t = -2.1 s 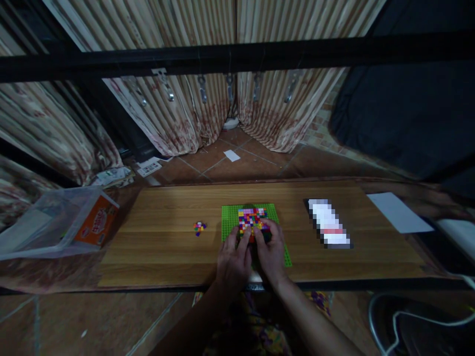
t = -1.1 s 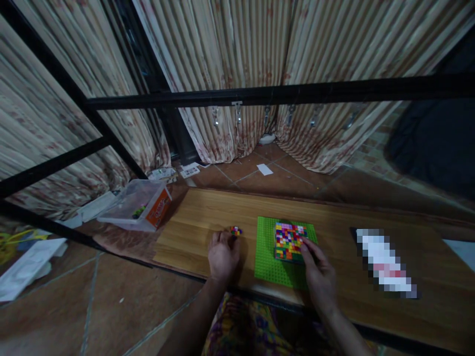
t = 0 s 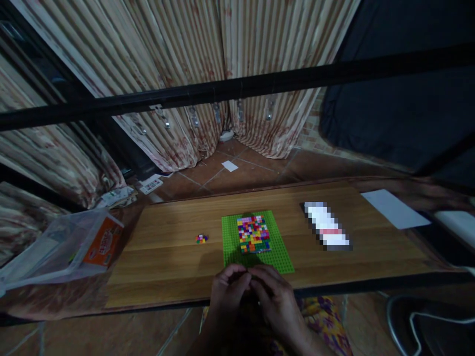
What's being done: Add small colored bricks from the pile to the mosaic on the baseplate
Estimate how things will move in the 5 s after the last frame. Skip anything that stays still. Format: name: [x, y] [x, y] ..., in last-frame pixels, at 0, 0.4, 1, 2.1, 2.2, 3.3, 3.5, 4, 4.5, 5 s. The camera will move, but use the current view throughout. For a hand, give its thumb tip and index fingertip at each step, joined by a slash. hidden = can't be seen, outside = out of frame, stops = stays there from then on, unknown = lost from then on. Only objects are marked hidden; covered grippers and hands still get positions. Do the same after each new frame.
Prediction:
small purple brick: hidden hidden hidden hidden hidden [261, 264] [267, 245] [260, 234] [260, 235] [264, 234]
small lime green brick: hidden hidden hidden hidden hidden [245, 265] [238, 252] [238, 245] stops
left hand: [251, 275]/[248, 274] [251, 278]/[253, 277] [256, 276]/[250, 274] [256, 276]/[251, 272] [256, 276]/[249, 272] [248, 266]/[245, 264] [242, 259]/[238, 251] [241, 258]/[240, 243] stops
right hand: [254, 282]/[245, 271] [256, 281]/[248, 274] [256, 280]/[251, 274] [258, 283]/[248, 269] [259, 282]/[247, 270] [265, 267]/[260, 264] [271, 249]/[267, 245] [264, 240]/[260, 236] [263, 240]/[263, 234] [263, 236]/[264, 228]

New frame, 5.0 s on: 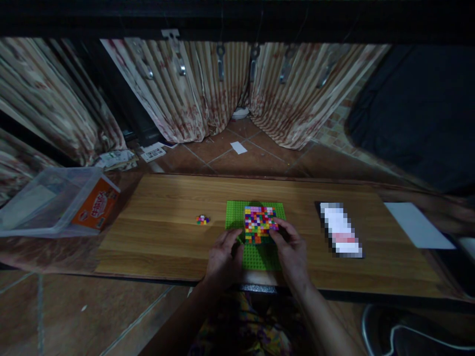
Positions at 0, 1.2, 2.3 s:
left hand: [239, 246]/[242, 231] [241, 248]/[245, 230] [197, 232]/[199, 224]

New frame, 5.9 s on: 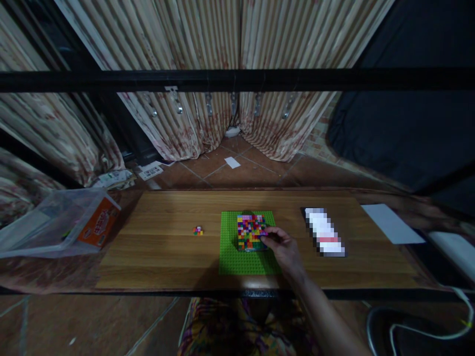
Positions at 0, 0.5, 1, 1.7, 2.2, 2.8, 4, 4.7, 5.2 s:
small yellow brick: hidden hidden hidden hidden hidden hidden [283, 243] [264, 233] [268, 232]
right hand: [261, 237]/[264, 234] [260, 233]/[263, 232] [260, 233]/[263, 232] [262, 233]/[262, 229] [211, 240]/[207, 233] [205, 237]/[201, 238] [284, 246]/[281, 243] [267, 239]/[263, 236] [271, 237]/[270, 232]

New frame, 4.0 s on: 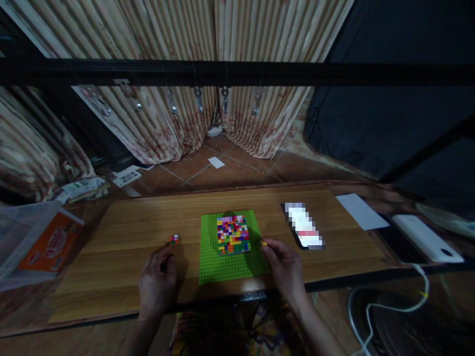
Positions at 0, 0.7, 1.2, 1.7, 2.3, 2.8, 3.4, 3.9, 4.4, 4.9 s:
small yellow brick: [263, 243] [244, 235] [249, 234] [245, 232] [245, 234] hidden hidden hidden hidden hidden
small red-orange brick: hidden hidden hidden hidden hidden hidden hidden [175, 246] [179, 254] [249, 250]
right hand: [265, 247]/[262, 243] [247, 241]/[243, 238] [251, 239]/[251, 233] [246, 234]/[248, 230] [246, 235]/[247, 228] [253, 250]/[251, 241] [190, 267]/[183, 261] [178, 247]/[178, 244] [182, 254]/[179, 258] [249, 253]/[250, 252]

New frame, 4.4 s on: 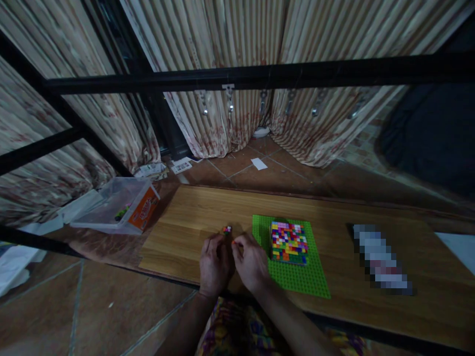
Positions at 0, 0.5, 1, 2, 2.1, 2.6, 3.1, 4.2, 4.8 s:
small red-orange brick: [234, 243] [309, 262] [308, 250] [308, 246] [308, 245] [307, 247] [305, 244] hidden hidden
right hand: [237, 244]/[233, 247] [311, 265]/[308, 264] [310, 249]/[308, 252] [309, 248]/[304, 248] [309, 248]/[304, 248] [308, 246]/[304, 247] [311, 245]/[301, 248] [313, 245]/[312, 248] [232, 232]/[226, 227]

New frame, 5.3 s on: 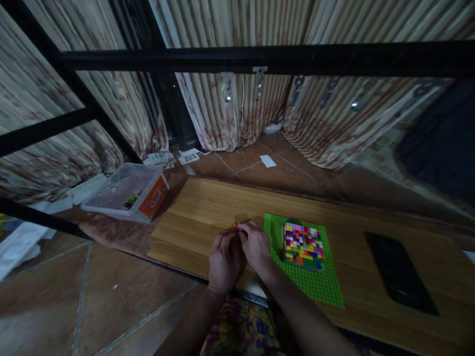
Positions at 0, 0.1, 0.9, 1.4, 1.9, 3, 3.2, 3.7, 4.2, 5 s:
small pink brick: [238, 227] [237, 227] [310, 262] [307, 253] [298, 254] [302, 252] [303, 251] hidden hidden hidden
left hand: [236, 243]/[240, 238] [236, 243]/[240, 237] [235, 243]/[237, 235] [237, 242]/[237, 236] [237, 243]/[238, 236] [236, 243]/[238, 238] [237, 243]/[238, 238] [234, 240]/[235, 233] [233, 230]/[235, 224] [236, 233]/[238, 232]
right hand: [241, 231]/[234, 229] [242, 231]/[234, 229] [314, 267]/[307, 263] [312, 259]/[304, 255] [302, 256]/[298, 254] [306, 252]/[304, 253] [306, 251]/[302, 255] [326, 262]/[320, 261] [341, 276]/[337, 273] [337, 276]/[332, 272]

